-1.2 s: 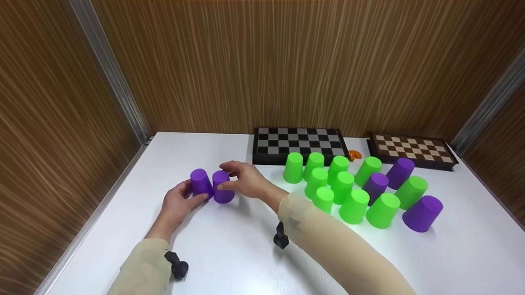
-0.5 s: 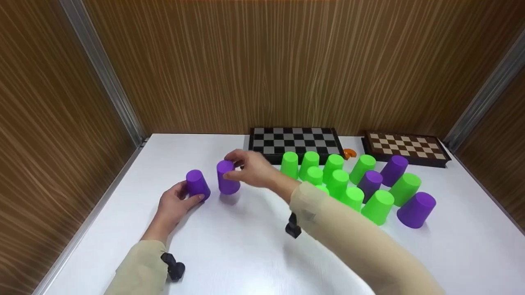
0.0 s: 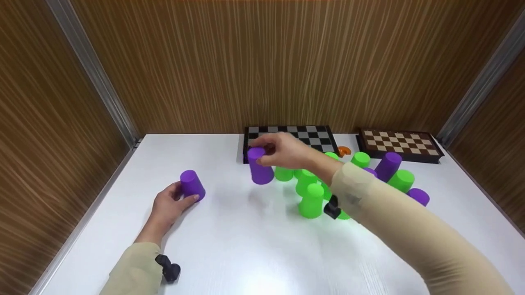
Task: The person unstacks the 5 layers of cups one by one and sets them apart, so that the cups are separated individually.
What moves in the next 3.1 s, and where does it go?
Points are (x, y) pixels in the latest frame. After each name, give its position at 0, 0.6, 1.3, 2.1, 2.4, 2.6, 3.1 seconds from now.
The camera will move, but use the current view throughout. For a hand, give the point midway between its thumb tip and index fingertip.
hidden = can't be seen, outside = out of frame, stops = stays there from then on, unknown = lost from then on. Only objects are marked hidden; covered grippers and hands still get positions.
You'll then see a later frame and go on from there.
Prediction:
purple plastic cup: (260, 166) (281, 178) (283, 183) stops
purple plastic cup: (192, 185) (192, 185) (192, 185) (195, 185) (198, 188) (198, 188) (214, 190)
left hand: (196, 188) (196, 187) (196, 187) (198, 188) (201, 189) (202, 190) (217, 190)
right hand: (260, 154) (283, 168) (286, 172) stops

